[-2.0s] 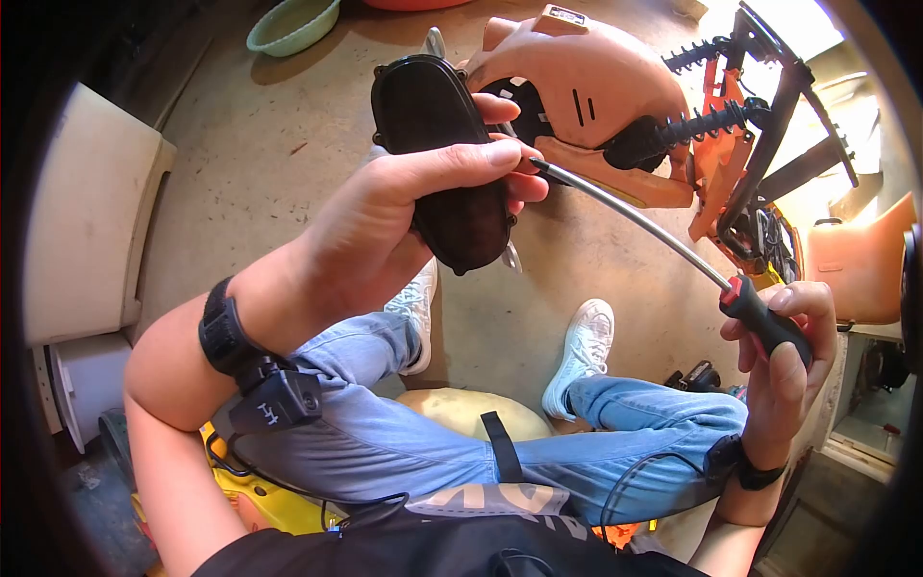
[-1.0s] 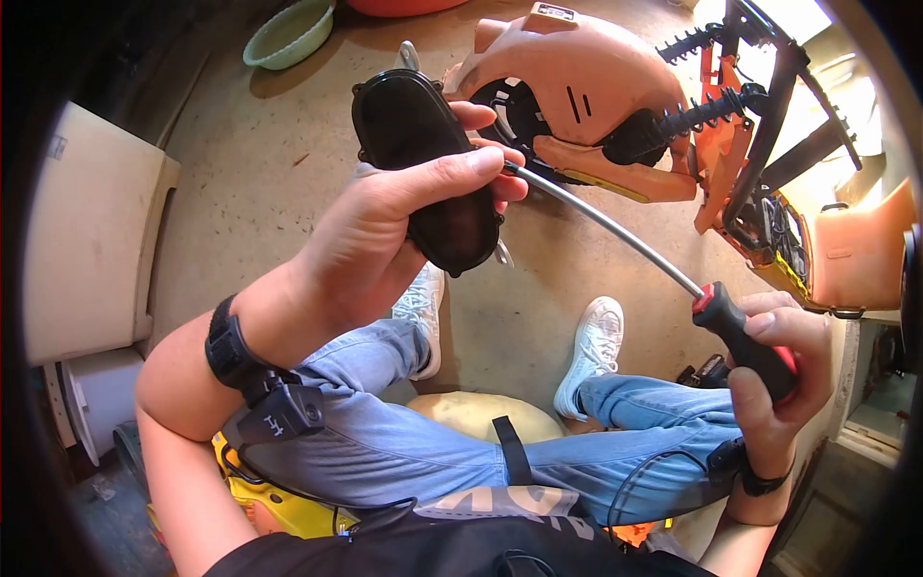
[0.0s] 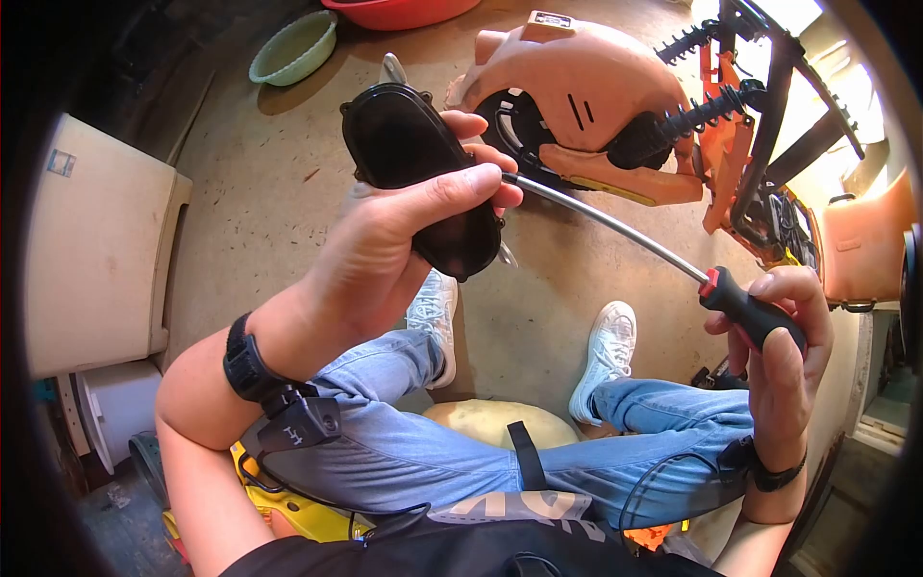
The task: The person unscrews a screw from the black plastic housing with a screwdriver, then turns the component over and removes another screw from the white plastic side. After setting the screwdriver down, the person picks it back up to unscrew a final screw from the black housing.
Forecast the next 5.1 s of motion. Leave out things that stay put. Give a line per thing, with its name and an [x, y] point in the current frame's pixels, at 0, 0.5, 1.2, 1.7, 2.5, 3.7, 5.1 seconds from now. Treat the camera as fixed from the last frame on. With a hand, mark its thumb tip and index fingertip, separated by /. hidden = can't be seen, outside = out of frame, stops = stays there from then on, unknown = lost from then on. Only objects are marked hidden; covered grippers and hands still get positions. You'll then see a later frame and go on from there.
black oval plastic housing with metal bracket: [423, 176] [425, 168] [463, 179] [477, 183] [469, 180] [455, 174] [459, 180]
screwdriver with red and black handle: [679, 261] [714, 234] [707, 277] [707, 280] [691, 266] [674, 236] [675, 232]
small dark screw: hidden [533, 119] [502, 169] [507, 179] [489, 168] [469, 159] [468, 162]
left hand: [482, 171]/[475, 124] [458, 148]/[489, 111] [530, 232]/[531, 130] [542, 247]/[540, 134] [505, 233]/[513, 120] [498, 225]/[491, 114] [504, 226]/[490, 117]
right hand: [785, 333]/[758, 284] [820, 337]/[789, 278] [830, 385]/[798, 309] [825, 384]/[793, 307] [789, 370]/[784, 282] [811, 306]/[773, 228] [837, 280]/[779, 215]

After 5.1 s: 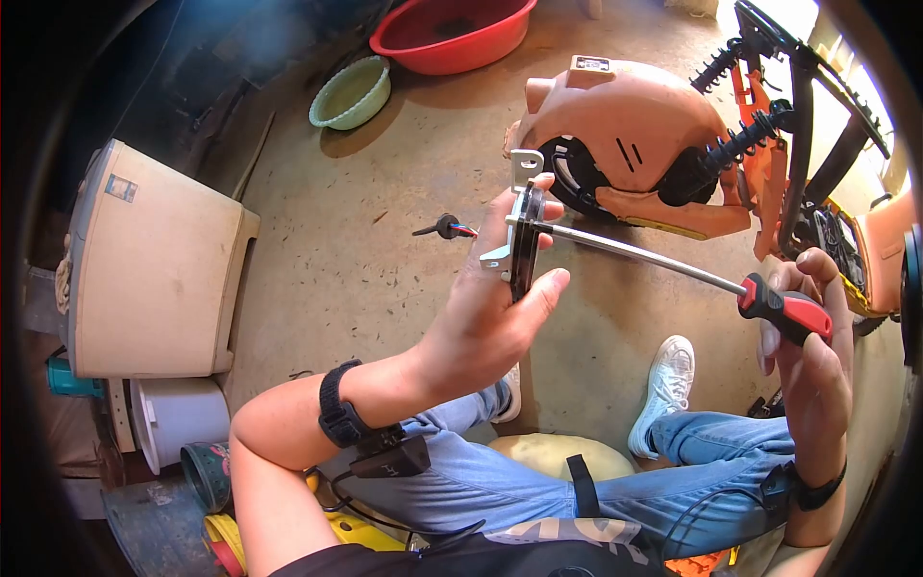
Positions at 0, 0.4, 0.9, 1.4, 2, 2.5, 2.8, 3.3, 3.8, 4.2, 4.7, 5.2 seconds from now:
screwdriver with red and black handle: [708, 277] [711, 279] [714, 279] [709, 277] [712, 276] [712, 279] [718, 282] [716, 281] [713, 292] [706, 285] [694, 296] [695, 301]
left hand: [563, 280]/[546, 185] [565, 285]/[550, 187] [568, 285]/[551, 187] [569, 284]/[551, 188] [568, 286]/[552, 188] [568, 287]/[554, 190] [570, 289]/[559, 191] [571, 290]/[557, 191] [565, 289]/[554, 191] [555, 288]/[551, 199] [546, 282]/[549, 198] [542, 287]/[558, 215]
right hand: [850, 308]/[804, 248] [841, 307]/[786, 268] [847, 309]/[792, 261] [842, 314]/[789, 260] [855, 325]/[804, 247] [847, 325]/[806, 245] [859, 308]/[800, 264] [860, 312]/[799, 267] [856, 306]/[809, 279] [830, 353]/[810, 268] [787, 378]/[782, 295] [804, 362]/[763, 317]

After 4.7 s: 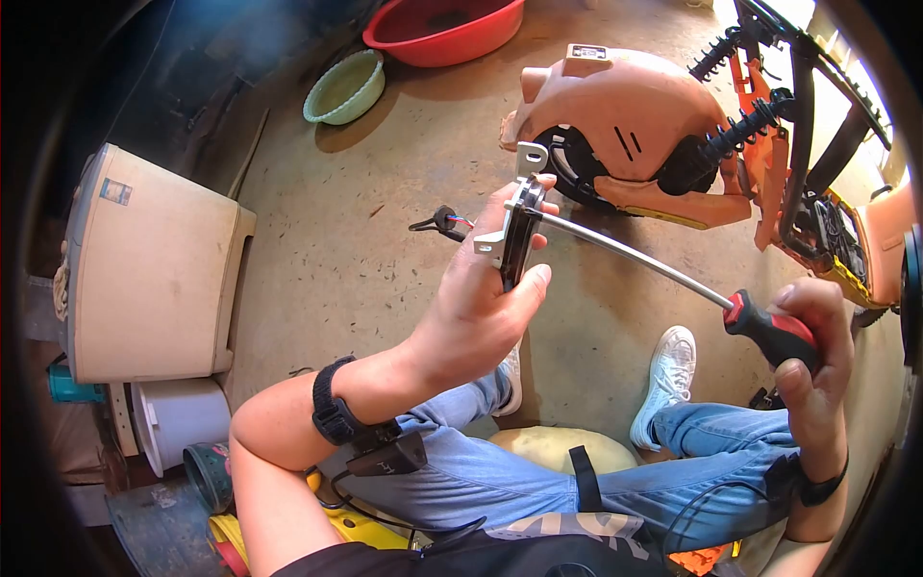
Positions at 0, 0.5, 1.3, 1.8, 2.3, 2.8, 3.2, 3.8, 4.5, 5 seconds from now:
black oval plastic housing with metal bracket: [519, 232] [524, 234] [523, 231] [524, 238] [514, 233] [491, 226] [506, 285] [504, 286] [492, 275] [505, 257]
screwdriver with red and black handle: [698, 287] [699, 292] [696, 300] [657, 443] [654, 498] [665, 392] [625, 348] [598, 343] [615, 316] [759, 302]
small dark screw: hidden hidden hidden hidden hidden hidden hidden [579, 357] [535, 339] [627, 295]
left hand: [545, 273]/[547, 186] [541, 279]/[557, 204] [540, 274]/[552, 199] [524, 198]/[545, 186] [493, 182]/[538, 174] [485, 180]/[506, 158] [499, 219]/[527, 223] [507, 218]/[523, 226] [517, 220]/[531, 229] [550, 251]/[567, 222]
right hand: [794, 372]/[788, 286] [812, 355]/[768, 308] [804, 365]/[757, 318] [698, 512]/[756, 470] [608, 346]/[635, 291] [686, 416]/[693, 388] [632, 359]/[634, 336] [599, 352]/[603, 334] [632, 318]/[643, 295] [850, 309]/[816, 283]

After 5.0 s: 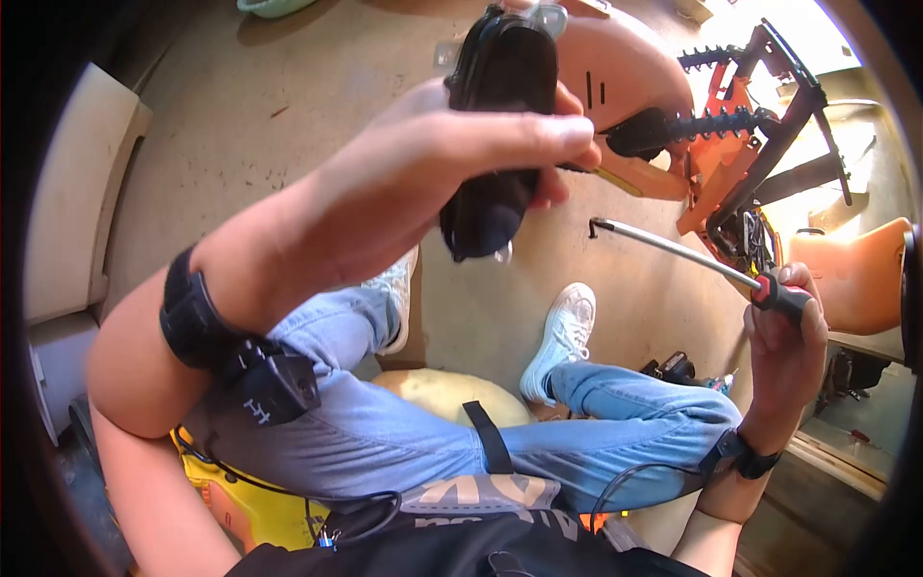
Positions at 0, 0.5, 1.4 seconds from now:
black oval plastic housing with metal bracket: [499, 130] [531, 149] [524, 151]
left hand: [589, 129]/[584, 116] [609, 200]/[600, 155] [597, 220]/[591, 155]

